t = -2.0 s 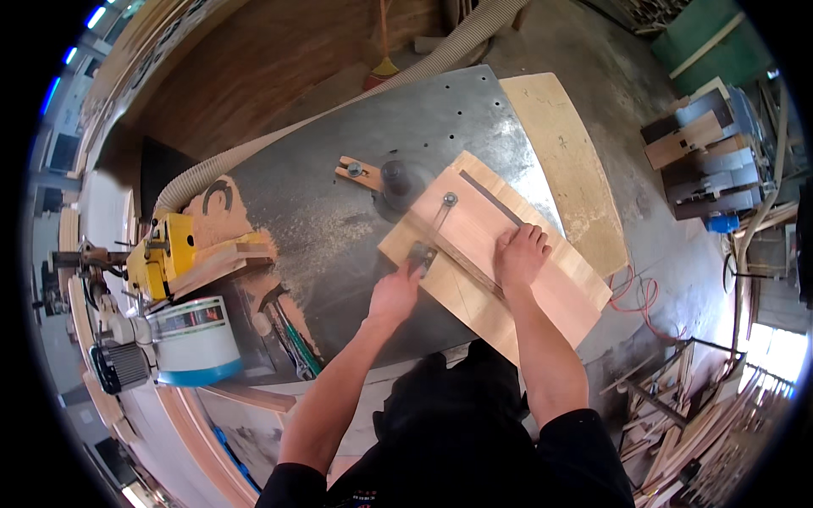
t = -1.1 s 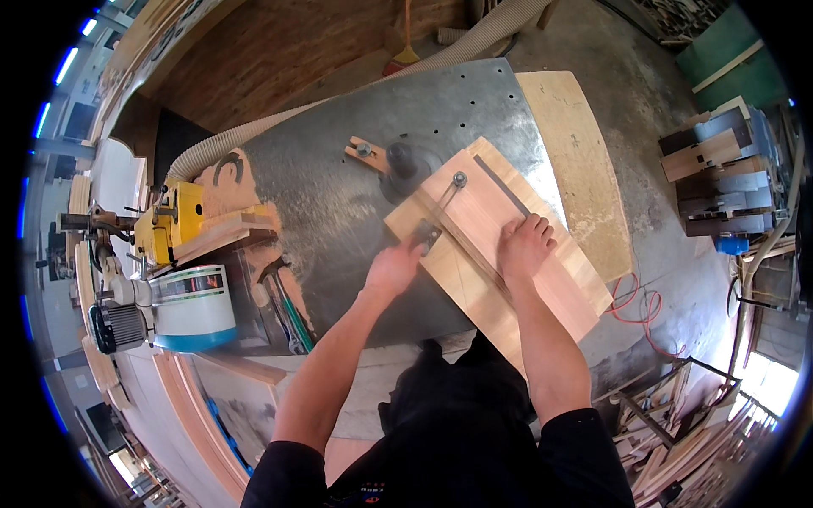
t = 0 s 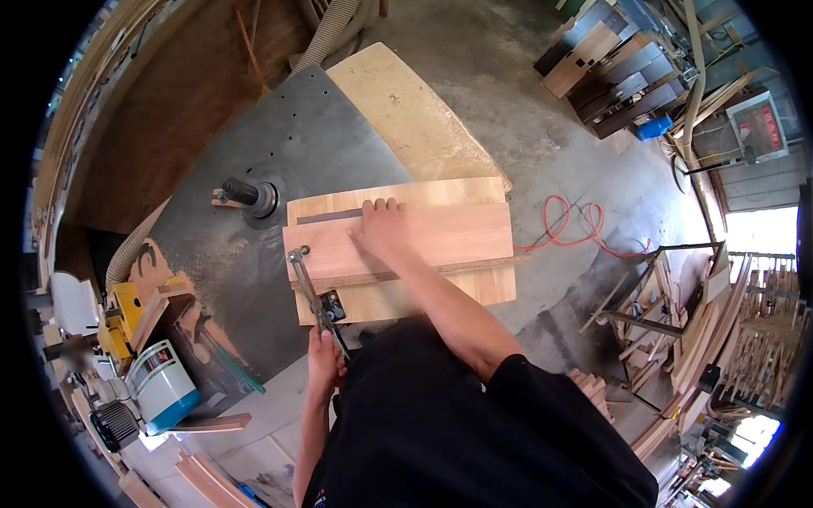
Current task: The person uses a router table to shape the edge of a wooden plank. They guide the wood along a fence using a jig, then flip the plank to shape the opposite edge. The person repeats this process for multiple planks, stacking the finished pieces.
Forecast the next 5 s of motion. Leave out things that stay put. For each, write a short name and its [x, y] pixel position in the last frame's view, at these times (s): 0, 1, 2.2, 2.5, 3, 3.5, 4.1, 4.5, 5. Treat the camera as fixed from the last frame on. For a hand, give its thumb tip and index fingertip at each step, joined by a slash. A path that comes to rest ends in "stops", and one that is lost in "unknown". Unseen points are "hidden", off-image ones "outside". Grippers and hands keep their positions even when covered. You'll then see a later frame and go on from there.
wooden jig with toggle clamp: [387, 290] [388, 291] [381, 289] [365, 286] [349, 288] [343, 278] [341, 276] stops
pinkish wooden plank: [404, 240] [401, 241] [385, 239] [369, 234] [355, 232] [351, 226] stops
left hand: [326, 332]/[324, 322] [325, 331]/[321, 324] [344, 312]/[329, 310] [320, 304]/[313, 304] [306, 300]/[301, 299] [308, 295]/[303, 292] [305, 290]/[299, 286] [302, 286]/[297, 283] [299, 280]/[295, 277]
right hand: [353, 233]/[372, 212] [349, 234]/[370, 206] [356, 223]/[374, 214] [346, 215]/[362, 210] [343, 211]/[357, 211] [346, 205]/[361, 207] [346, 202]/[361, 204] [348, 200]/[362, 201] [349, 196]/[363, 197]

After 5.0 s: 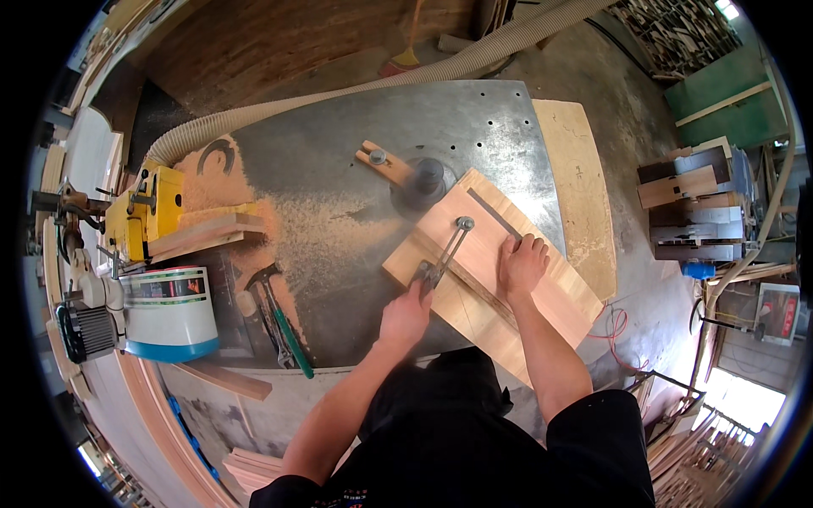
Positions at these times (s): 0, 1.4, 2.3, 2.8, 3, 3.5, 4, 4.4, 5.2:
wooden jig with toggle clamp: [474, 305] [477, 296] [480, 295] [481, 295] [481, 294] [482, 293] [482, 292] [484, 291] [522, 290]
pinkish wooden plank: [503, 263] [508, 257] [510, 257] [511, 257] [512, 256] [512, 256] [513, 256] [514, 256] [541, 250]
left hand: [430, 294]/[419, 286] [435, 277]/[423, 270] [435, 272]/[424, 265] [436, 271]/[424, 264] [436, 271]/[425, 263] [436, 269]/[425, 262] [437, 267]/[426, 261] [437, 264]/[425, 259] [483, 290]/[466, 287]
right hand: [512, 239]/[521, 246] [519, 233]/[528, 241] [521, 231]/[530, 240] [521, 231]/[530, 240] [522, 231]/[530, 240] [522, 230]/[531, 239] [522, 229]/[532, 239] [523, 229]/[532, 238] [543, 219]/[552, 222]

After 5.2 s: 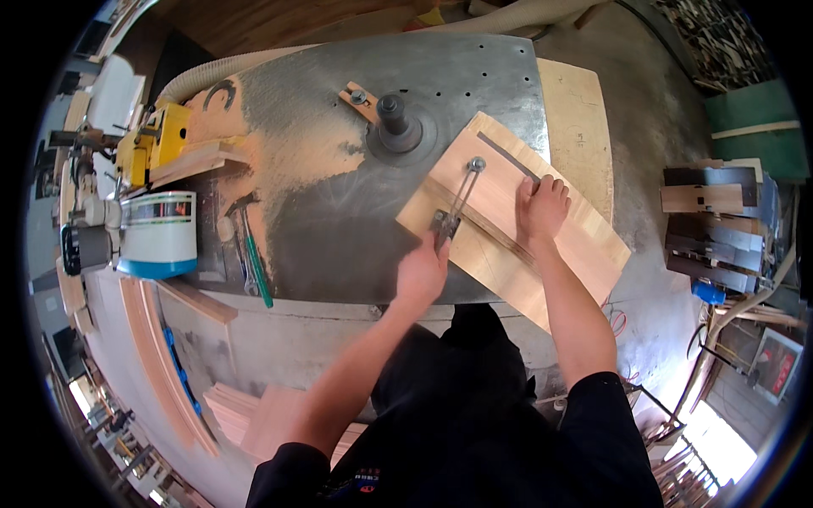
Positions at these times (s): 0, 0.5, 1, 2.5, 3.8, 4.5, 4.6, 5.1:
wooden jig with toggle clamp: [493, 254] [492, 295] [490, 297] [492, 299] [483, 298] [432, 285] [431, 281] [433, 271]
pinkish wooden plank: [523, 216] [519, 253] [516, 251] [519, 258] [509, 258] [470, 239] [467, 234] [469, 228]
left hand: [446, 244]/[432, 239] [440, 307]/[426, 290] [439, 320]/[429, 306] [437, 310]/[417, 295] [433, 303]/[417, 292] [380, 267]/[371, 260] [381, 263]/[373, 257] [384, 255]/[376, 250]
right hand: [529, 182]/[541, 188] [514, 223]/[529, 224] [507, 229]/[529, 224] [503, 228]/[520, 228] [501, 228]/[517, 229] [469, 208]/[480, 214] [473, 206]/[483, 212] [480, 202]/[490, 208]

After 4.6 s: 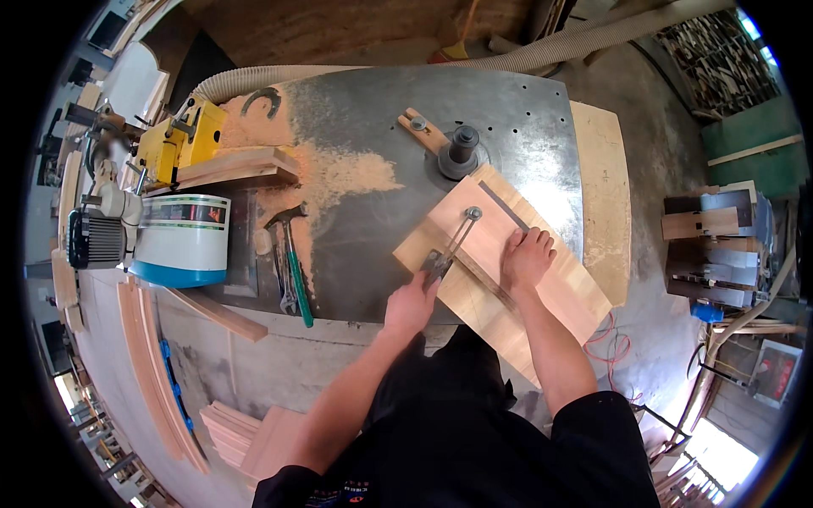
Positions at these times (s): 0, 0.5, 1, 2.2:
wooden jig with toggle clamp: [481, 301] [484, 292] [485, 289] [488, 279]
left hand: [436, 283]/[424, 278] [441, 276]/[429, 271] [443, 272]/[432, 265] [447, 258]/[435, 253]
right hand: [519, 233]/[527, 239] [525, 229]/[533, 235] [528, 227]/[535, 234] [535, 222]/[541, 230]

